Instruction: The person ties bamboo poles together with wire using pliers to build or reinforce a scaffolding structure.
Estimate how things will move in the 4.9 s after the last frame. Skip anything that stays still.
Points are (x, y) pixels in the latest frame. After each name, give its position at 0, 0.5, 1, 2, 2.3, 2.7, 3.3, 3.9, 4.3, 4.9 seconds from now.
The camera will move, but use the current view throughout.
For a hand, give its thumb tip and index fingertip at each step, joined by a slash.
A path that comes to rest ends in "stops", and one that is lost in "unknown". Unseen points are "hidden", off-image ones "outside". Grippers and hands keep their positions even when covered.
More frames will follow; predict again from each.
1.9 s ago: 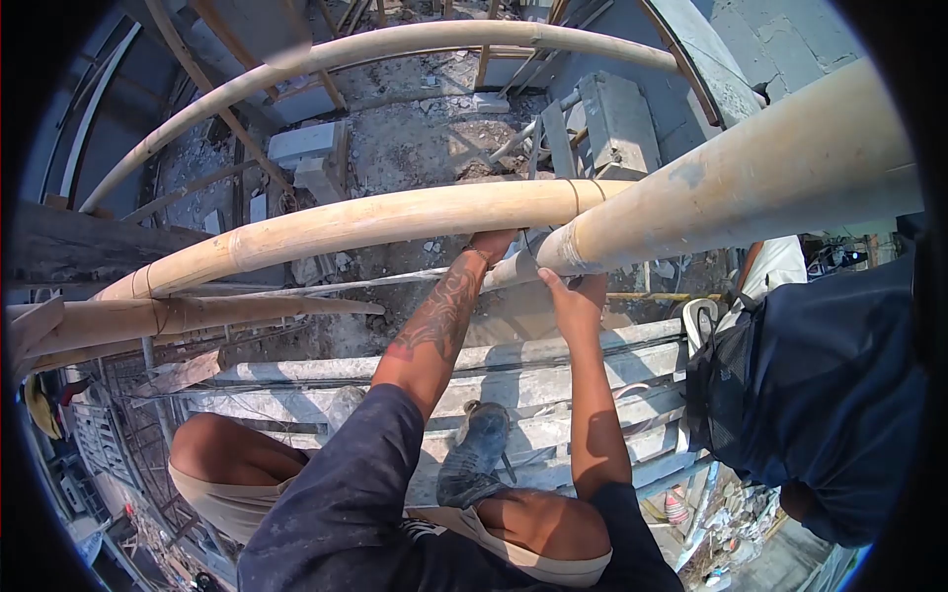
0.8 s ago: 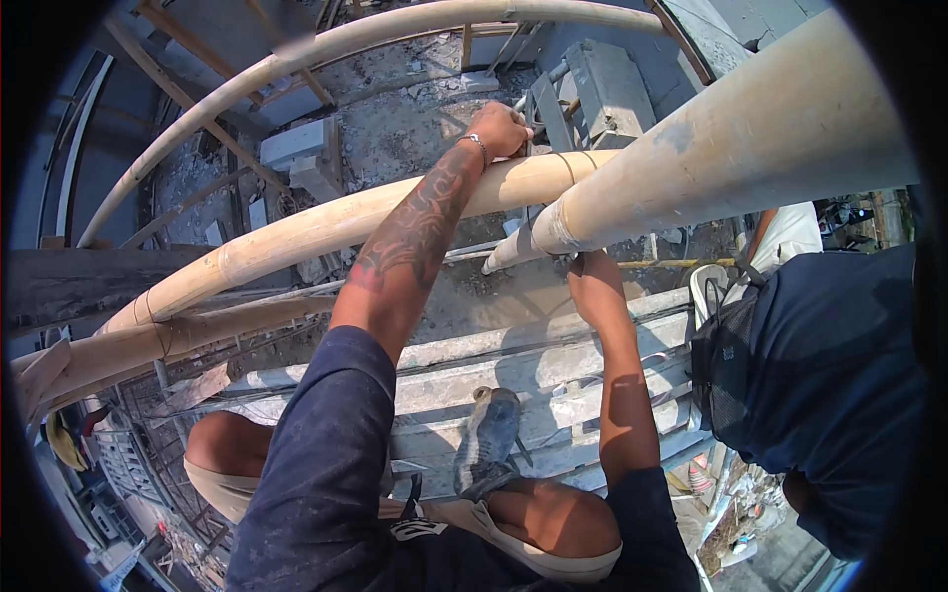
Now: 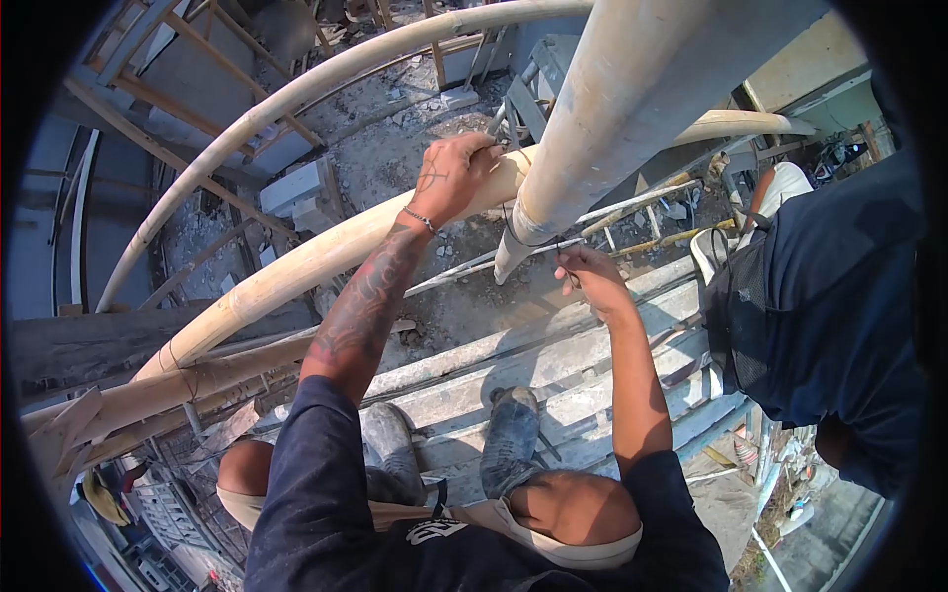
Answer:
length of thin dark tie wire: (521, 237) (538, 216) (501, 229) (536, 237) (542, 236) (532, 236) (536, 239) stops
left hand: (489, 149)/(492, 147) (463, 64)/(473, 71) (466, 111)/(478, 118) (510, 256)/(513, 233) (509, 230)/(510, 228) (512, 201)/(509, 206) (482, 221)/(486, 230) (515, 228)/(519, 232) (530, 79)/(539, 98) (493, 224)/(505, 233)
right hand: (563, 257)/(556, 259) (555, 179)/(562, 171) (544, 241)/(591, 200) (591, 207)/(579, 206) (579, 199)/(567, 210) (536, 188)/(537, 183) (588, 222)/(580, 208) (572, 227)/(564, 217) (552, 227)/(551, 222) (574, 223)/(561, 224)

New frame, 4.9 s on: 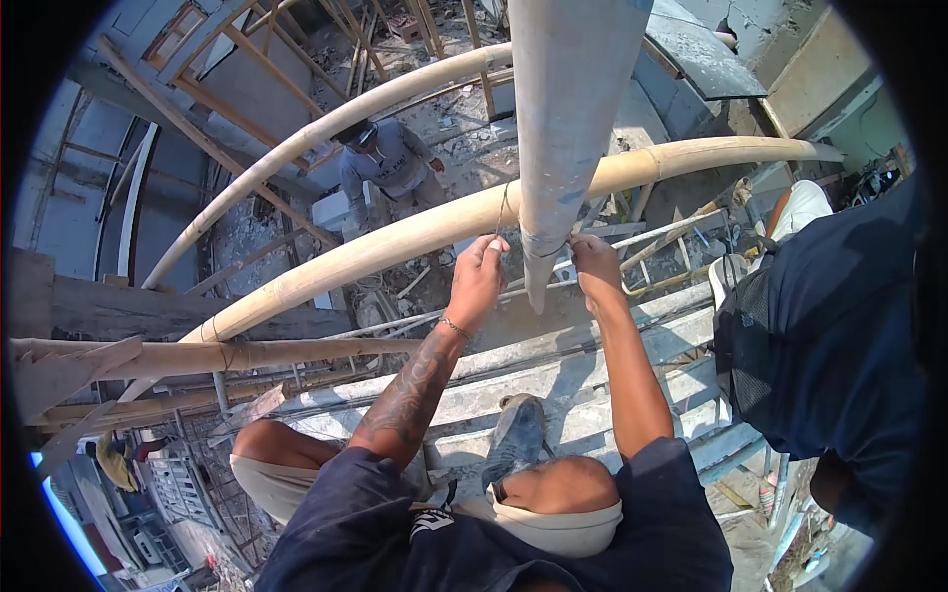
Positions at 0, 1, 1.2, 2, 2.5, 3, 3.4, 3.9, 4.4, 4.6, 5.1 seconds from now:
left hand: (498, 235)/(509, 244) (544, 254)/(547, 265) (546, 254)/(547, 264) (554, 254)/(575, 254) (548, 258)/(566, 253) (542, 259)/(562, 264) (549, 263)/(548, 278) (557, 260)/(544, 279) (563, 257)/(549, 274) stops
right hand: (576, 241)/(567, 242) (563, 265)/(563, 254) (562, 269)/(565, 251) (561, 270)/(561, 265) (564, 270)/(561, 269) (567, 268)/(569, 260) (569, 268)/(567, 259) (563, 268)/(564, 254) (552, 286)/(574, 259) (573, 369)/(590, 341) (545, 457)/(555, 440)

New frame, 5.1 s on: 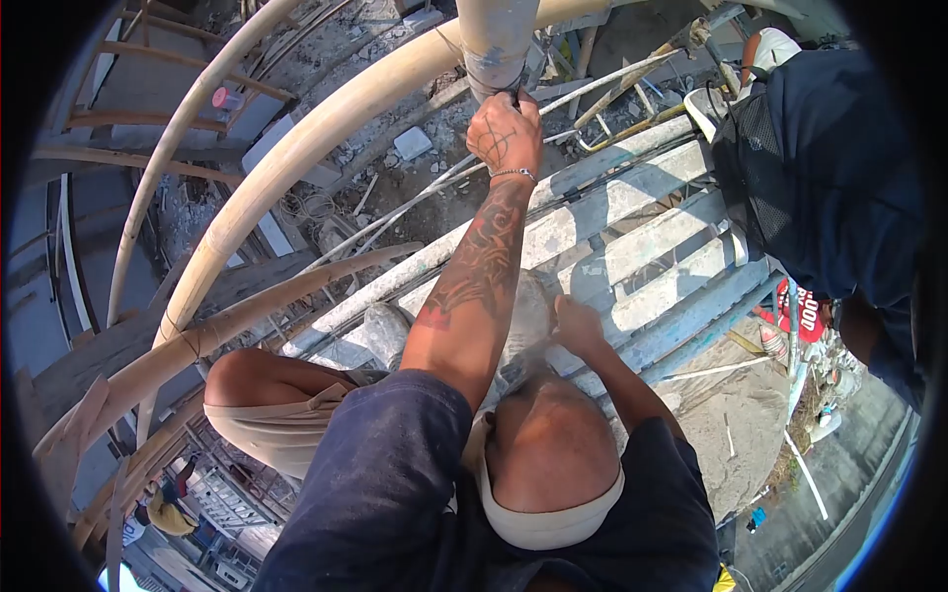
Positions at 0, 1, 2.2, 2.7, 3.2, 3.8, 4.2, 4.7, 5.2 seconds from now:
metal pincer pliers with yellow-banded handles: (555, 314) (563, 133) (545, 67) (538, 82) (543, 80) (537, 80) (545, 75) (564, 55) (558, 58)
length of thin dark tie wire: (510, 92) (507, 92) (505, 91) (493, 85) (476, 78) (489, 84) (486, 94) (507, 90) (508, 91)
left hand: (525, 94)/(513, 108) (514, 92)/(518, 109) (509, 94)/(521, 115) (471, 82)/(482, 92) (421, 19)/(411, 46) outside/(493, 23) (474, 104)/(462, 103) (505, 92)/(499, 97) (512, 92)/(515, 101)
right hand: (559, 328)/(564, 306) (584, 169)/(591, 157) (521, 98)/(538, 71) (520, 102)/(542, 76) (523, 104)/(545, 80) (520, 101)/(541, 75) (522, 102)/(548, 83) (520, 98)/(551, 89) (528, 93)/(551, 96)

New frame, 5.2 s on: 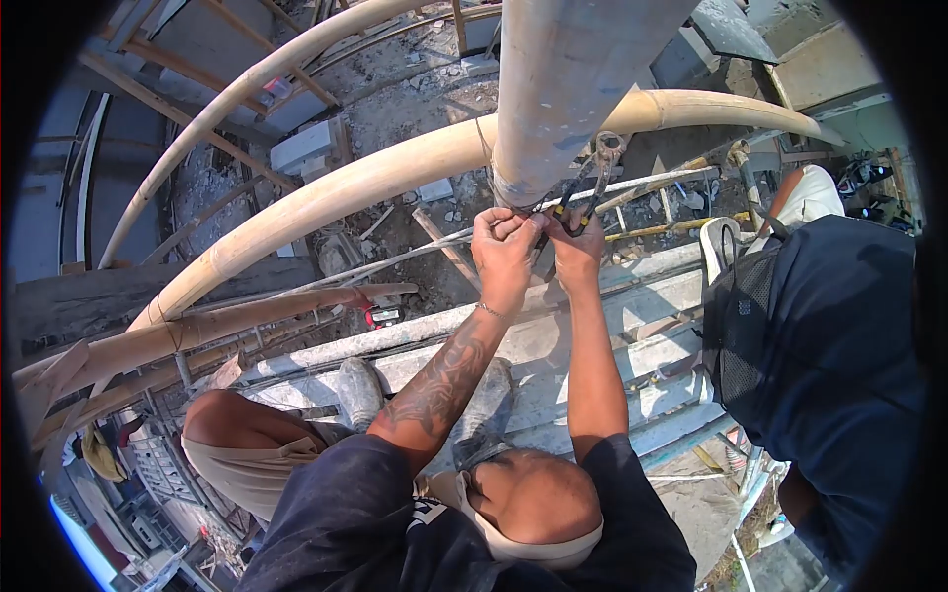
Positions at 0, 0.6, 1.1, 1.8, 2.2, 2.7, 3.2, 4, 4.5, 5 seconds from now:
metal pincer pliers with yellow-banded handles: (584, 192) (571, 196) (587, 190) (569, 268) (597, 198) (571, 192) (579, 191) (568, 253) (567, 267) (561, 265)
left hand: (530, 213)/(531, 221) (536, 222)/(535, 232) (541, 215)/(529, 225) (540, 212)/(533, 232) (541, 213)/(535, 225) (549, 217)/(537, 226) (548, 227)/(540, 224) (549, 221)/(541, 223) (529, 217)/(526, 227) (524, 210)/(523, 221)
right hand: (546, 215)/(567, 222) (547, 212)/(571, 213) (558, 216)/(568, 227) (584, 304)/(573, 286) (562, 234)/(573, 219) (556, 221)/(563, 212) (552, 223)/(564, 223) (573, 288)/(576, 285) (578, 297)/(566, 286) (574, 292)/(566, 285)

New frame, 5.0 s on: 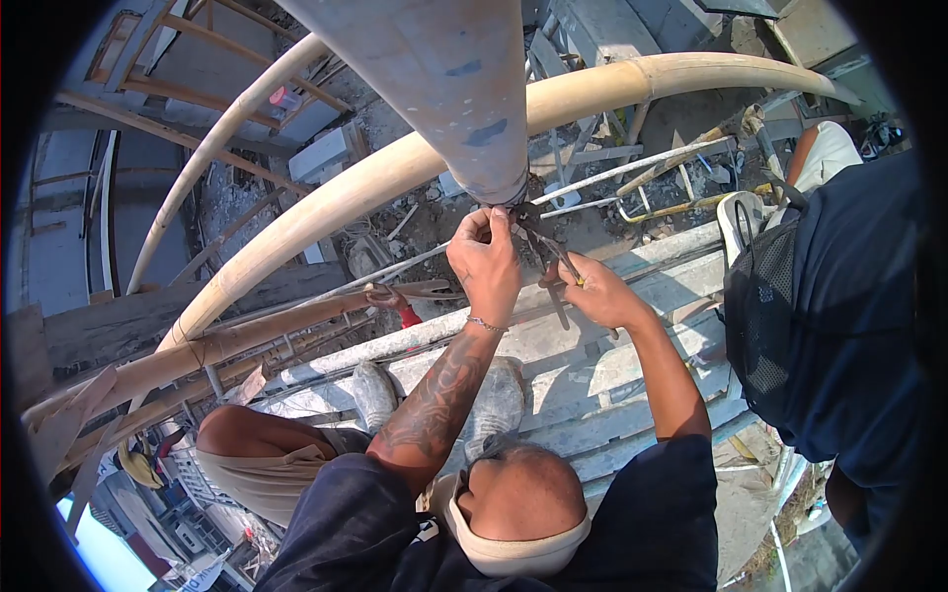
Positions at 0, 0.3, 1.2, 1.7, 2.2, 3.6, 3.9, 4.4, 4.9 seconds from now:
metal pincer pliers with yellow-banded handles: (551, 260) (552, 257) (554, 275) (548, 287) (544, 283) (567, 214) (553, 265) (494, 272) (541, 284)
left hand: (499, 208)/(503, 218) (500, 208)/(504, 218) (549, 208)/(554, 230) (542, 221)/(544, 243) (557, 239)/(556, 250) (457, 149)/(449, 122) (459, 138)/(446, 122) (453, 134)/(440, 130) (552, 241)/(563, 268)
right hand: (568, 289)/(559, 281) (567, 286)/(567, 282) (559, 329)/(589, 298) (551, 339)/(543, 332) (519, 345)/(568, 304) (587, 215)/(597, 205) (553, 292)/(562, 309) (479, 292)/(458, 317) (542, 302)/(534, 343)

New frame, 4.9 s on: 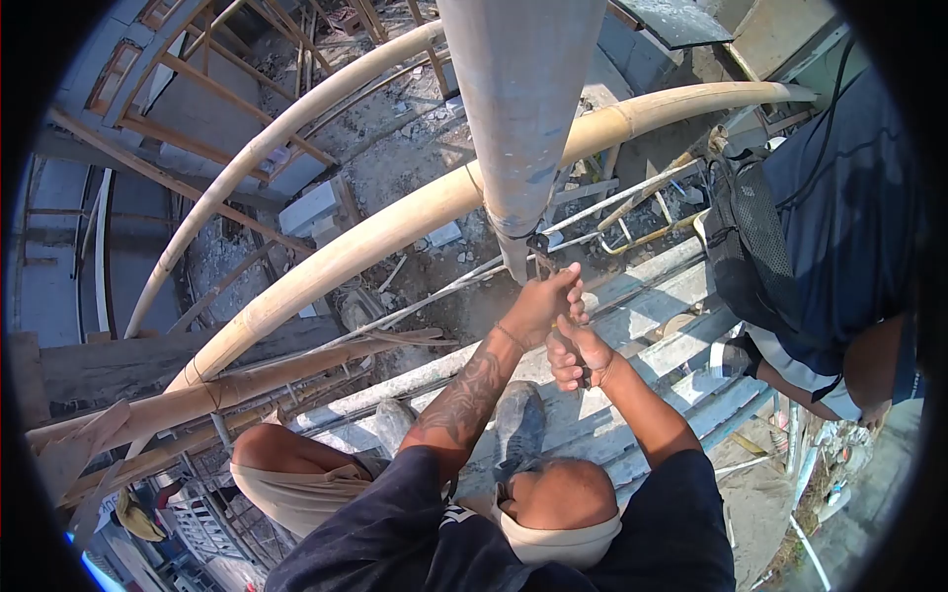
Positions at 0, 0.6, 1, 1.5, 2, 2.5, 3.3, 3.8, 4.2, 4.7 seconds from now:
metal pincer pliers with yellow-banded handles: (560, 300) (548, 302) (550, 297) (567, 313) (519, 359) (287, 462) (347, 394) (273, 491) (163, 556) outside
left hand: (566, 264)/(577, 285) (554, 266)/(543, 281) (462, 189)/(436, 168) (481, 156)/(454, 169) (456, 289)/(437, 268) (283, 444)/(292, 439) (360, 387)/(376, 381) (264, 482)/(268, 473) (151, 550)/(150, 544) outside
right hand: (562, 316)/(559, 352) (555, 346)/(553, 340) (553, 340)/(544, 343) (552, 338)/(548, 336) (509, 354)/(509, 349) (314, 465)/(304, 459) (389, 425)/(374, 392) (98, 477)/(66, 432) (91, 451)/(66, 411) unknown

